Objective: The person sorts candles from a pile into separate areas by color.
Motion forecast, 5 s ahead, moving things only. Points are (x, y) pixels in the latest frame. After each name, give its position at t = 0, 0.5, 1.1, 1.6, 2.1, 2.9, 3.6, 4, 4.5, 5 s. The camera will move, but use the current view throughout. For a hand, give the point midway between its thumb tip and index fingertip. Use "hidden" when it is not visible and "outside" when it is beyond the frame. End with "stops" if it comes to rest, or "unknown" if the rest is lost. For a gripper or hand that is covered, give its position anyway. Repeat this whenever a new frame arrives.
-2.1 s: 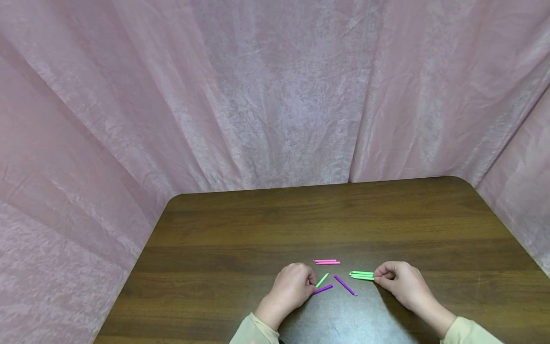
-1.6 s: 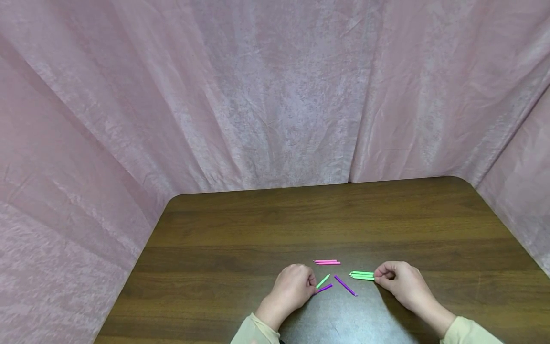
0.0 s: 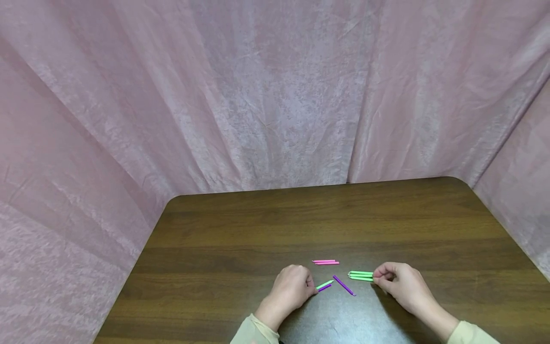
green candle: (324, 284) (327, 280) (334, 279) (339, 281) (343, 277) (351, 278) (359, 279) stops
left hand: (312, 290) (313, 285) (318, 283) (324, 282) (330, 278) (338, 277) (345, 276) stops
right hand: (371, 280) (367, 286) (359, 293) (355, 296) (353, 295) (350, 293) stops

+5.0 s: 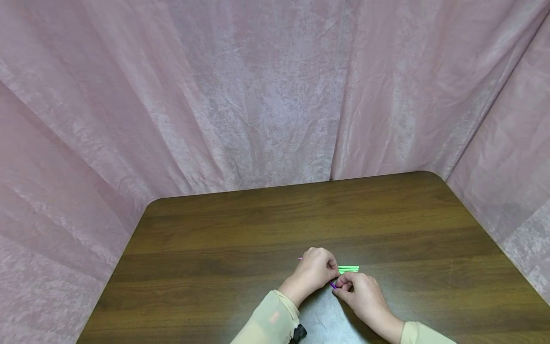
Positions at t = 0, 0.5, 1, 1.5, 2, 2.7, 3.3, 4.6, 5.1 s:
purple candle: (333, 285) (332, 285) (331, 285) (330, 286) (329, 286) (328, 284) (325, 281) (316, 276) (308, 272)
left hand: (331, 271) (331, 271) (331, 271) (331, 271) (330, 270) (321, 276) (310, 281) (294, 292) (293, 294)
right hand: (332, 289) (332, 290) (333, 289) (333, 288) (334, 289) (334, 285) (335, 283) (325, 275) (316, 271)

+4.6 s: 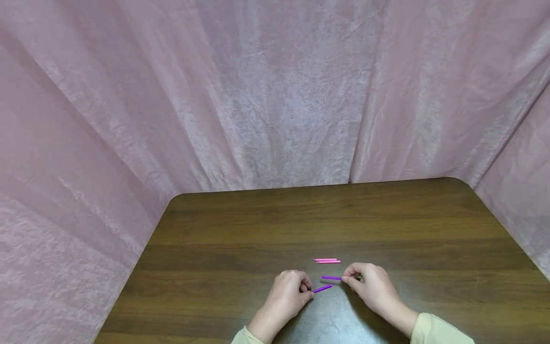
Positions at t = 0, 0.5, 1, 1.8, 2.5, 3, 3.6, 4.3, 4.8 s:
purple candle: (332, 278) (323, 274) (314, 273) (307, 272) (307, 272) hidden hidden (308, 273) (305, 274)
right hand: (340, 278) (332, 272) (322, 271) (313, 271) (310, 272) stops

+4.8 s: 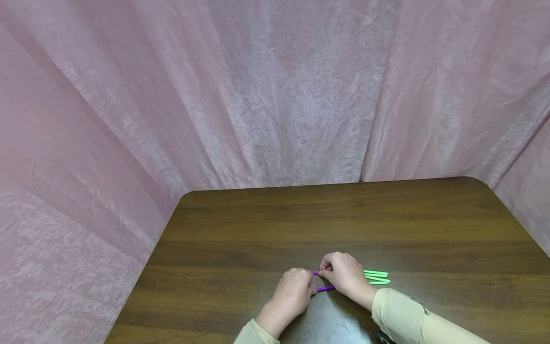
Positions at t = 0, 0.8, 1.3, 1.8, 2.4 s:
purple candle: (326, 289) (316, 285) (312, 282) (311, 279) hidden
left hand: (309, 290) (302, 285) (297, 282) (296, 279) unknown
right hand: (318, 273) (325, 274) (333, 280) (342, 286) unknown

